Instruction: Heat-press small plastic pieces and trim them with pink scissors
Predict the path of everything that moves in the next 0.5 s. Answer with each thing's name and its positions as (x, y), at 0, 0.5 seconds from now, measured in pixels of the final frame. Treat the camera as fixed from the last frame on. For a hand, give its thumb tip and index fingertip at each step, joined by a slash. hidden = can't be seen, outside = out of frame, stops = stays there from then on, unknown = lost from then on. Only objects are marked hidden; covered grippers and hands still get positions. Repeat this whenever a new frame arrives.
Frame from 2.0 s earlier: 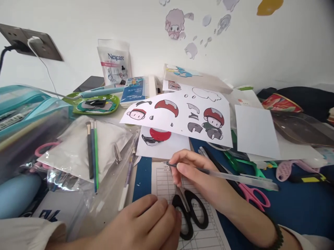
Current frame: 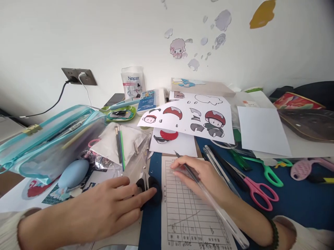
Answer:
clear pen with black grip: (209, 197) (194, 196)
left hand: (137, 210)/(132, 213) (154, 208)/(146, 209)
right hand: (175, 169)/(173, 172) (177, 172)/(177, 184)

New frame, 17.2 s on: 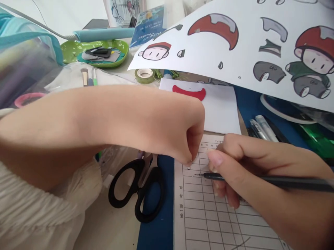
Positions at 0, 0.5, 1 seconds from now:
clear pen with black grip: (271, 181) (284, 182) (272, 183)
right hand: (216, 153)/(231, 194) (212, 151)/(230, 193) (209, 151)/(231, 187)

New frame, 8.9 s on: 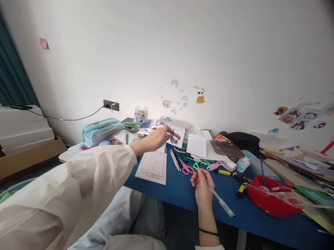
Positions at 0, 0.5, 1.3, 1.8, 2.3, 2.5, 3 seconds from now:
clear pen with black grip: (215, 194) (207, 182) (163, 147) (163, 147) (162, 148) (161, 150) (160, 150)
black tweezers: (171, 133) (144, 144) (139, 155) stops
left hand: (174, 141)/(174, 135) (147, 142)/(150, 143) (139, 159)/(147, 154) unknown
right hand: (198, 169)/(196, 167) (200, 172)/(201, 177) (155, 148)/(154, 149) (156, 146)/(156, 148) (156, 146)/(155, 151) (157, 148)/(155, 152) (156, 149)/(154, 153)

